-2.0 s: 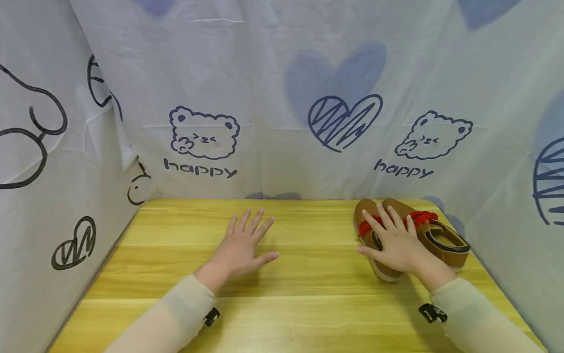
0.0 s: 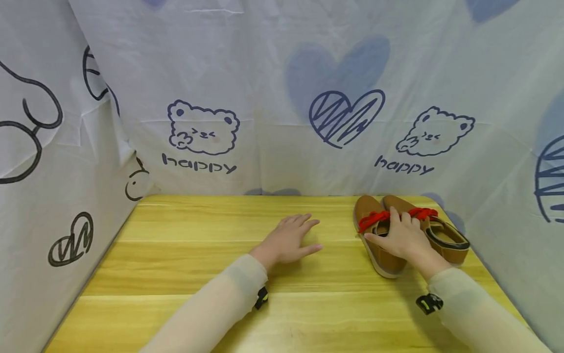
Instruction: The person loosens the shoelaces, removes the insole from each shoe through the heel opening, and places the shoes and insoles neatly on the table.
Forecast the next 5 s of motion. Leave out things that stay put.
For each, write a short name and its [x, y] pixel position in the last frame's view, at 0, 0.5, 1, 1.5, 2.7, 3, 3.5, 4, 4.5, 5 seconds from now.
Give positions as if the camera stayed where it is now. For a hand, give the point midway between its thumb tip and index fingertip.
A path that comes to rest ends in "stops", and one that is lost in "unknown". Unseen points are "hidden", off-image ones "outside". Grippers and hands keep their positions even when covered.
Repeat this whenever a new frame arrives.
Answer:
brown shoe with red laces: [378, 236] [378, 236] [378, 238] [374, 242] [364, 255] [360, 257] [358, 258] [350, 253] [337, 249] [325, 246]
red shoelace: [373, 220] [373, 220] [372, 221] [369, 225] [358, 240] [353, 243] [351, 244] [345, 242] [332, 240] [319, 237]
right hand: [372, 218] [373, 223] [373, 225] [371, 228] [358, 242] [354, 244] [351, 244] [345, 241] [333, 237] [320, 234]

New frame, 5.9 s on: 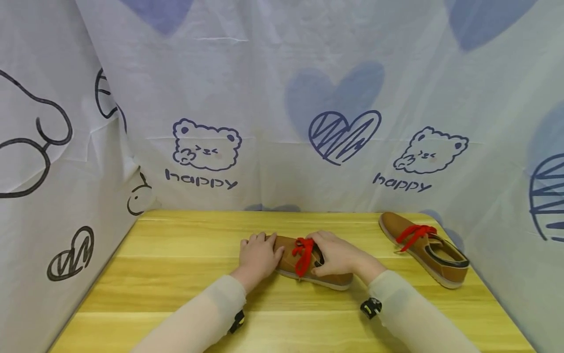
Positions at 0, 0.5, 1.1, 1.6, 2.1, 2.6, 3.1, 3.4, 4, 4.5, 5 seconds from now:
brown shoe with red laces: [308, 261] [308, 261] [307, 261] [305, 262] [301, 266] [298, 272] stops
red shoelace: [304, 253] [303, 253] [304, 253] [303, 255] [300, 259] [297, 265] [297, 266] stops
right hand: [305, 251] [304, 248] [321, 250] [318, 252] [316, 254] [313, 259] [313, 260] [312, 261] [312, 255] [297, 245] [287, 254]

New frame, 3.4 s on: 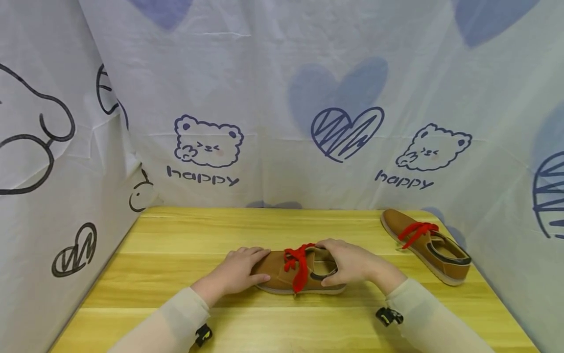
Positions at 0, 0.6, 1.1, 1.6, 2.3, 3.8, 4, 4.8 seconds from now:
right hand: [314, 258] [314, 252] [299, 243] [288, 251] [293, 238] [314, 224] [308, 228] [295, 242]

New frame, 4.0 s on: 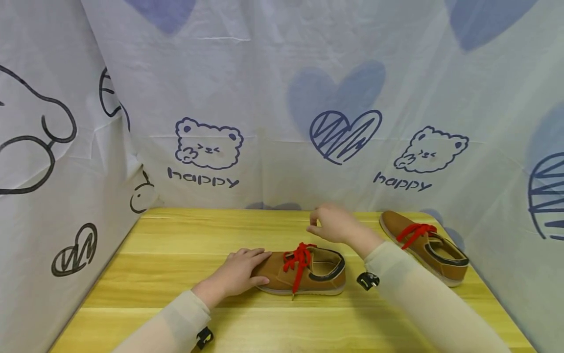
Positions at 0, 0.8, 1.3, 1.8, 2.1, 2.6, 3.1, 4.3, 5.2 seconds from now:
red shoelace: [300, 260] [299, 261] [298, 264] [302, 254] [305, 248] [300, 253] stops
right hand: [307, 228] [294, 242] [296, 244] [307, 222] [316, 206] [317, 199] [315, 223] [307, 250] [301, 260]

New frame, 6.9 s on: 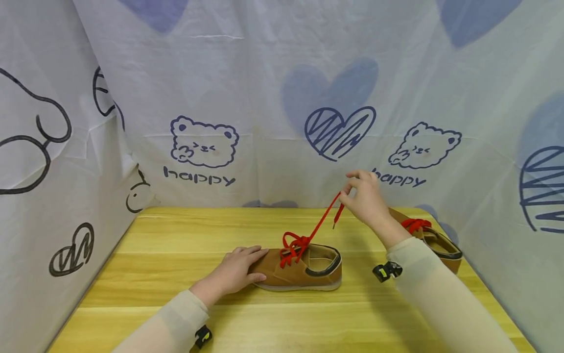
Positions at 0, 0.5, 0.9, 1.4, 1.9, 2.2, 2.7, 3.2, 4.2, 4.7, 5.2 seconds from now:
red shoelace: [311, 236] [314, 236] [301, 246] [301, 246] [301, 246] [300, 245] [300, 245] [301, 243] [306, 230] [304, 229] [294, 244]
right hand: [339, 195] [350, 187] [334, 204] [324, 218] [315, 233] [312, 239] [311, 244] [313, 232] [324, 184] [315, 177] [308, 196]

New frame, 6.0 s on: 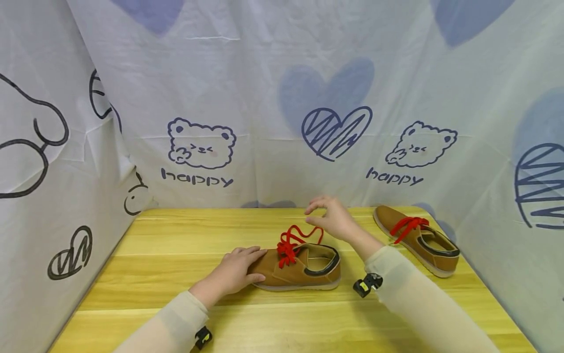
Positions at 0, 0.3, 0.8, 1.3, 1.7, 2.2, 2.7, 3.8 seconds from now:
right hand: [302, 215] [297, 225] [290, 236] [286, 244] [291, 244] [296, 230] [294, 221] [335, 196]

